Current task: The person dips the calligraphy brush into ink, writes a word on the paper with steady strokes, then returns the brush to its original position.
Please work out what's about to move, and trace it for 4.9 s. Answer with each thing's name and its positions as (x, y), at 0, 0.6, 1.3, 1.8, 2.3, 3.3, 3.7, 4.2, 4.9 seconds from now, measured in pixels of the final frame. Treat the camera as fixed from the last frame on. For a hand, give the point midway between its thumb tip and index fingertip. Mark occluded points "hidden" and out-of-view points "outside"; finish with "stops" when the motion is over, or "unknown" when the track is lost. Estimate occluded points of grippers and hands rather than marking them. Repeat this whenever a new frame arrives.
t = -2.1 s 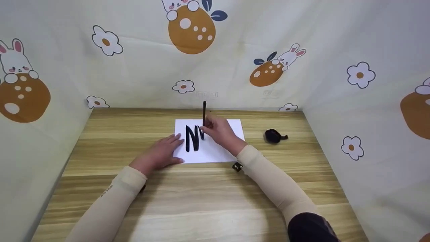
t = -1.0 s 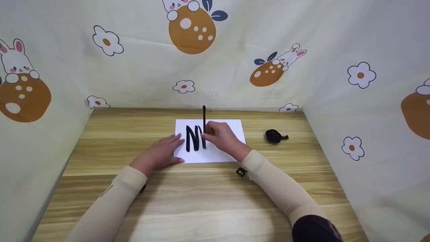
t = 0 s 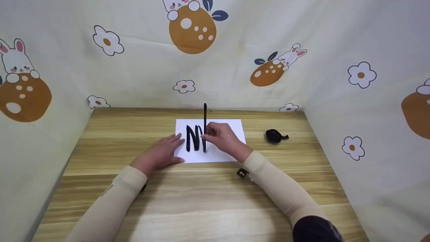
black calligraphy brush: (205, 127) (206, 123) (206, 122) (207, 120) (208, 116) (212, 110) (213, 108) (214, 108) (217, 107)
right hand: (200, 138) (202, 134) (202, 131) (203, 130) (203, 127) (207, 118) (208, 116) stops

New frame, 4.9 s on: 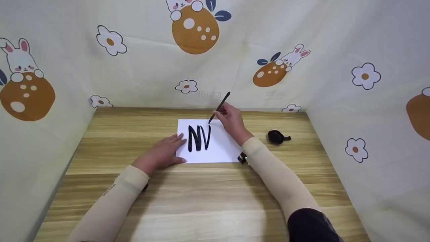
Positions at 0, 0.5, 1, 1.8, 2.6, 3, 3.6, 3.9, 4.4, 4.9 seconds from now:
black calligraphy brush: (219, 108) (221, 108) (222, 109) (221, 112) (219, 114) (219, 116) (218, 118) (216, 120) (215, 124) (215, 127)
right hand: (212, 114) (215, 114) (216, 115) (215, 118) (213, 122) (213, 124) (212, 127) (211, 129) (210, 133) (210, 138)

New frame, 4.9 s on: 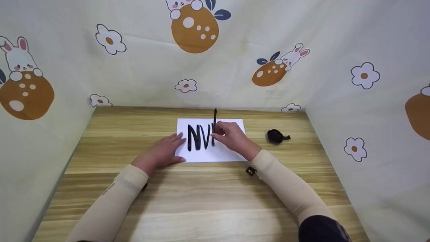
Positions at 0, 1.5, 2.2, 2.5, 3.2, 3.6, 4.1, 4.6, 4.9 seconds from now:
black calligraphy brush: (214, 126) (218, 127) (223, 115) (223, 113) (221, 115) (221, 118) (220, 122) (221, 127) (221, 129)
right hand: (210, 137) (214, 138) (217, 123) (216, 122) (216, 123) (215, 126) (214, 131) (216, 136) (216, 139)

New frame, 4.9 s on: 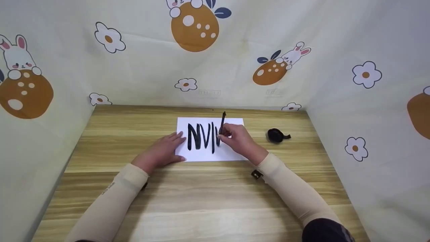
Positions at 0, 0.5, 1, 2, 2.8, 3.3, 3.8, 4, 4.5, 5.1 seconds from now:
black calligraphy brush: (221, 128) (226, 121) (229, 114) (227, 114) (229, 116) (230, 117) (228, 119) (227, 120) (221, 123) (218, 124)
right hand: (216, 138) (219, 130) (221, 121) (220, 120) (222, 122) (224, 124) (223, 127) (222, 129) (217, 132) (213, 134)

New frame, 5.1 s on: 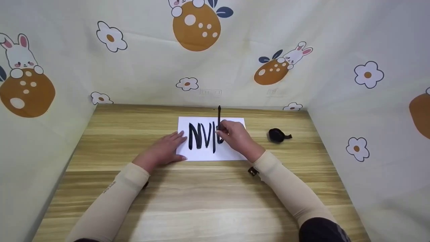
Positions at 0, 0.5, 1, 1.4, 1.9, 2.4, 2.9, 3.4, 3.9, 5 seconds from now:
black calligraphy brush: (219, 124) (220, 123) (231, 115) (243, 109) (240, 113) (236, 117) (235, 119) (236, 116) (236, 116) (235, 123)
right hand: (214, 134) (215, 133) (222, 125) (233, 116) (234, 118) (230, 121) (229, 124) (229, 123) (229, 125) (229, 133)

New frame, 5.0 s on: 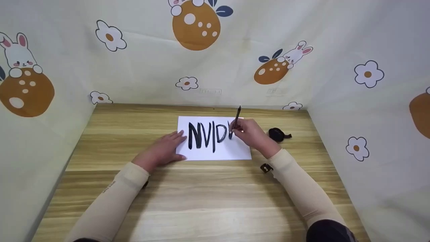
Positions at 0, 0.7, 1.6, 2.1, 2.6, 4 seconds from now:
black calligraphy brush: (235, 122) (234, 128) (234, 131) (243, 123) (253, 116) (243, 122)
right hand: (229, 132) (228, 139) (228, 143) (235, 133) (242, 120) (237, 129)

